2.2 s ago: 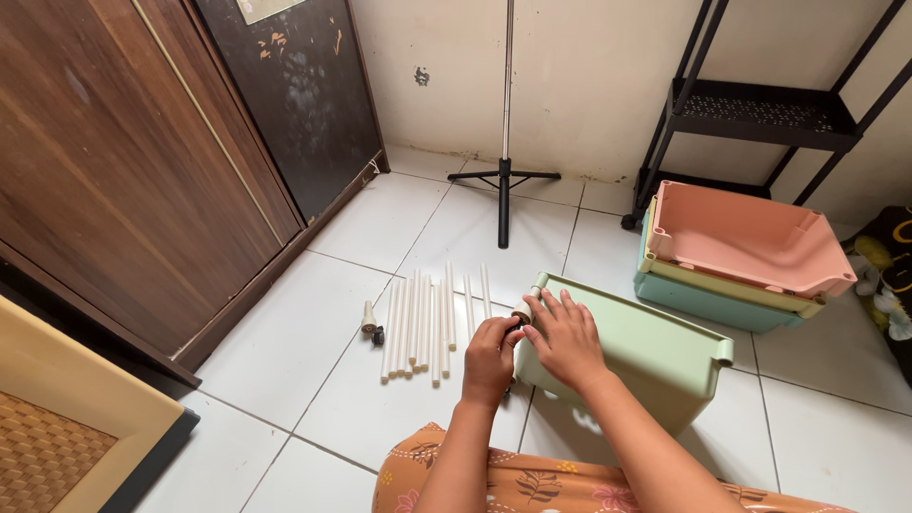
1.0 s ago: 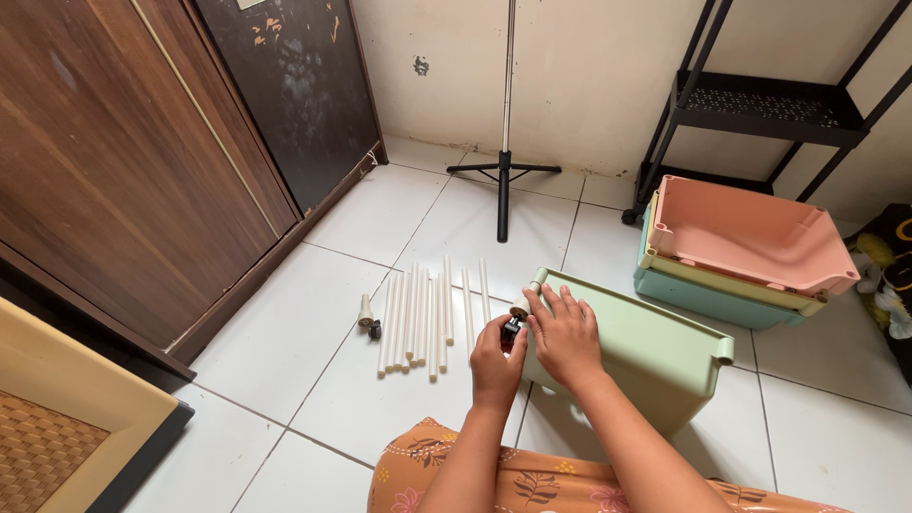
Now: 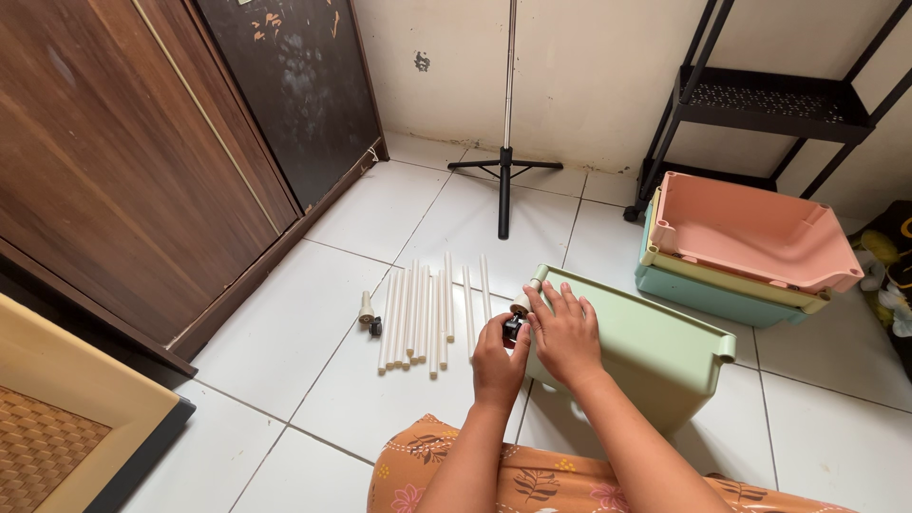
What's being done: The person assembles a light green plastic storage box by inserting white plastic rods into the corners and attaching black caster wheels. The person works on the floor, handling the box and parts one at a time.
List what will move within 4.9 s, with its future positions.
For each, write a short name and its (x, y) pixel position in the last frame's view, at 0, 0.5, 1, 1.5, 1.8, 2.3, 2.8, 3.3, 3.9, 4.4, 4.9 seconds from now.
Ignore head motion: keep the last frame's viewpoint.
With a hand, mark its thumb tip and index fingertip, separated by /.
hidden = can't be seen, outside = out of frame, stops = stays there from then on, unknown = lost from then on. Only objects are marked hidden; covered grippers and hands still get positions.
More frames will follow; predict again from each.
light green plastic storage box: (628, 348) (630, 349) (622, 359) (585, 416) (585, 416) (585, 416) (629, 355) (625, 347) (631, 346) stops
left hand: (526, 327)/(511, 317) (527, 327)/(512, 317) (526, 335)/(506, 318) (396, 388)/(367, 354) (336, 439)/(305, 405) (484, 348)/(474, 324) (529, 333)/(510, 323) (532, 334)/(509, 328) (531, 335)/(513, 334) (535, 330)/(516, 337) (536, 327)/(517, 333)
right hand: (532, 317)/(528, 288) (534, 319)/(529, 287) (539, 316)/(538, 284) (403, 384)/(385, 345) (340, 447)/(324, 395) (516, 307)/(517, 268) (543, 293)/(542, 275) (536, 297)/(533, 278) (529, 301)/(527, 303) stops

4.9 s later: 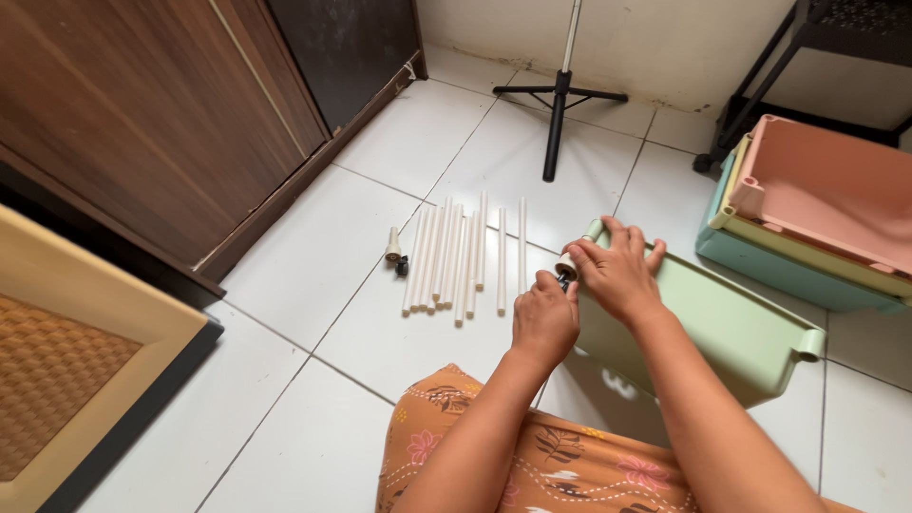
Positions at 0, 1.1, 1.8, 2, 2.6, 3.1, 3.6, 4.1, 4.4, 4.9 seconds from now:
light green plastic storage box: (691, 316) (682, 315) (688, 316) (690, 316) (692, 322) (673, 317) (673, 317) (644, 309) (658, 284) (663, 318)
black caster wheel: (563, 282) (546, 273) stops
cream plastic wheel socket leg: (393, 247) (393, 247) (393, 247) (393, 247) (393, 247) (394, 235) (541, 187) (660, 292) (619, 259) (576, 248)
white plastic rod: (522, 248) (512, 245) (494, 244) (496, 244) (492, 261) stops
white plastic rod: (502, 261) (500, 246) (486, 244) (488, 245) (484, 259) stops
left hand: (577, 285)/(554, 288) (519, 293)/(520, 290) (498, 288)/(496, 283) (496, 290)/(492, 284) (467, 255)/(463, 254) (405, 248)/(405, 240) (546, 211)/(530, 207) (662, 309)/(651, 285) (625, 279)/(606, 252) (589, 258)/(572, 234)
right hand: (574, 253)/(571, 256) (573, 249)/(568, 255) (575, 248)/(569, 253) (576, 248)/(570, 252) (575, 249)/(570, 252) (576, 247)/(570, 240) (733, 281)/(791, 228) (722, 373)/(769, 311) (687, 286)/(761, 222) (618, 197)/(628, 209)

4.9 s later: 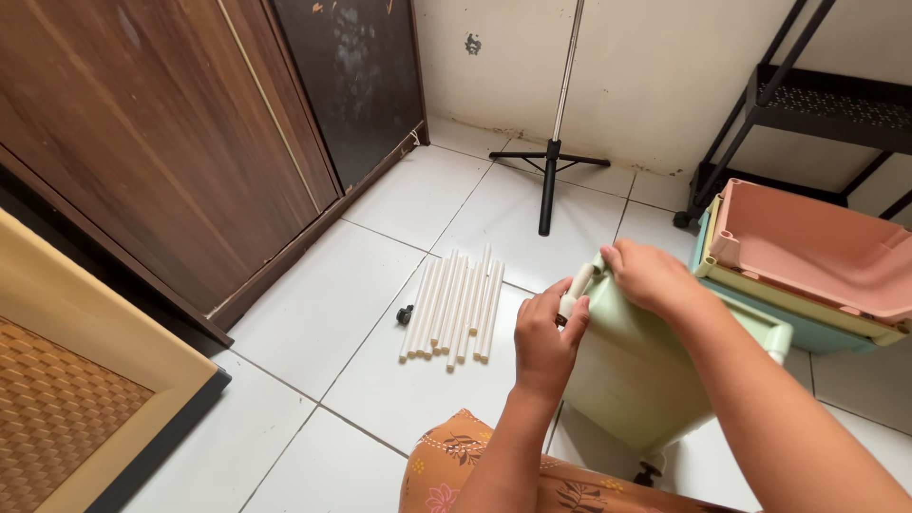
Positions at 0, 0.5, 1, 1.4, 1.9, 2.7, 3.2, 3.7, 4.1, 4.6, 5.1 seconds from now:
light green plastic storage box: (656, 359) (648, 366) (645, 373) (643, 372) (639, 374) (643, 371) (658, 370) (635, 367) (637, 357) (657, 361) (664, 367)
black caster wheel: (405, 315) (405, 315) (405, 315) (405, 315) (405, 315) (405, 315) (405, 315) (395, 320) (389, 318) (526, 314) (569, 348)
left hand: (586, 301)/(570, 280) (592, 300)/(578, 284) (591, 297)/(577, 286) (593, 292)/(579, 282) (584, 257)/(596, 259) (565, 252)/(591, 266) (574, 261)/(596, 265) (418, 317)/(415, 301) (409, 309)/(407, 300) (542, 316)/(530, 301) (581, 348)/(567, 327)

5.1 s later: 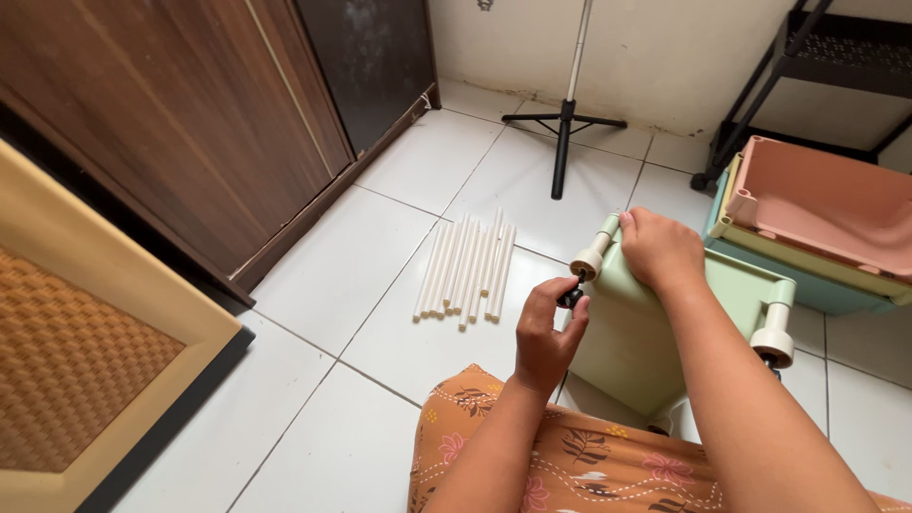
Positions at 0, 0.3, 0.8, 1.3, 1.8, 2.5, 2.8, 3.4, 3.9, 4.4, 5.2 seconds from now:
light green plastic storage box: (670, 325) (668, 322) (667, 323) (668, 324) (666, 326) (663, 329) (664, 321) (693, 260) (655, 270) (620, 258) (655, 299)
black caster wheel: (571, 296) (578, 292) (581, 290) (582, 288) (583, 287) (582, 284) (584, 292) (617, 352) hidden hidden hidden
left hand: (584, 300)/(571, 279) (598, 299)/(577, 275) (596, 300)/(582, 273) (573, 261)/(568, 267) (540, 242)/(593, 250) (543, 237)/(587, 257) (554, 245)/(590, 252) (593, 264)/(609, 268) (590, 311)/(579, 288) (540, 289)/(537, 265) (545, 262)/(535, 242)
right hand: (626, 215)/(632, 230) (597, 223)/(626, 236) (587, 230)/(626, 240) (588, 228)/(628, 241) (590, 228)/(630, 244) (590, 231)/(627, 245) (592, 230)/(626, 228) (605, 310)/(638, 286) (594, 351)/(608, 328) (654, 318)/(641, 292) (627, 360)/(601, 348)

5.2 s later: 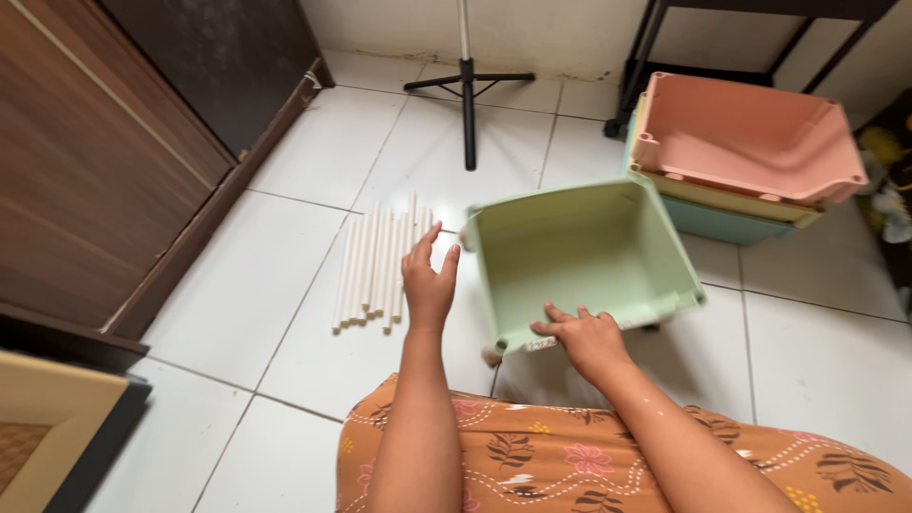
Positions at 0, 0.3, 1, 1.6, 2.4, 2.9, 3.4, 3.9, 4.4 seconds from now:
white plastic rod: (422, 252) (422, 248) (427, 249) (431, 216) (479, 233) (478, 227) (477, 228) (471, 243) (471, 243)
left hand: (456, 250)/(442, 228) (421, 287)/(424, 279) (438, 299)/(429, 295) (479, 270)/(472, 263) (487, 282)/(475, 281) (501, 238)/(486, 223) (497, 229)/(503, 239) (436, 238)/(444, 235) (420, 303)/(413, 294)
right hand: (563, 333)/(535, 325) (559, 317)/(537, 303) (536, 319)/(532, 282) (542, 313)/(522, 288) (542, 313)/(523, 291) (544, 314)/(523, 295) (543, 312)/(525, 297) (544, 315)/(526, 301) (530, 317)/(530, 303)

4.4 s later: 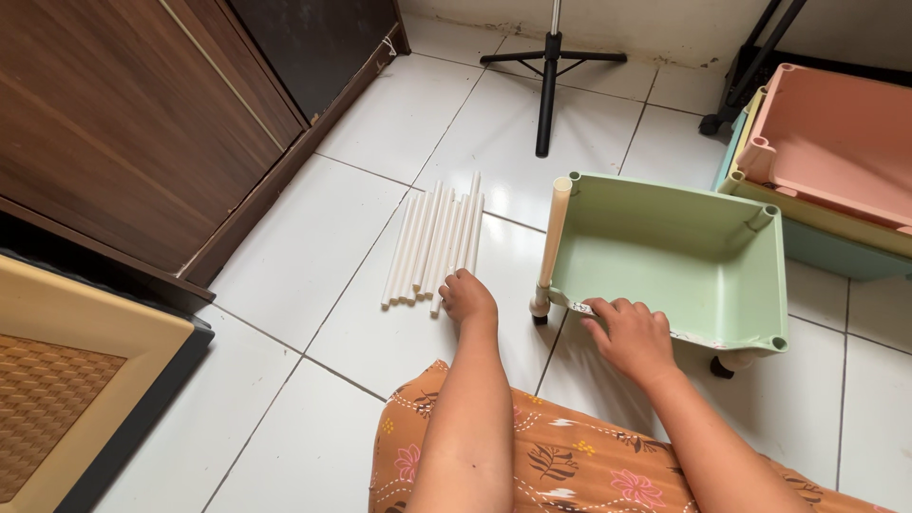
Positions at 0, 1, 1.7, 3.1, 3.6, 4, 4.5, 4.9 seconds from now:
light green plastic storage box: (667, 264) (667, 280) (659, 296) stops
white plastic rod: (472, 245) (455, 208) (540, 130) (568, 143) (564, 143) (576, 126) (570, 134) (564, 140)
left hand: (471, 290)/(465, 279) (456, 266)/(443, 258) (559, 193)/(556, 184) (557, 205)/(555, 199) (566, 197)/(554, 186) (597, 120)/(590, 145) (592, 131)/(582, 161) (585, 134)/(574, 165)
right hand: (590, 323)/(591, 308) (577, 323)/(586, 330) (555, 314)/(556, 284) (554, 314)/(557, 297) stops

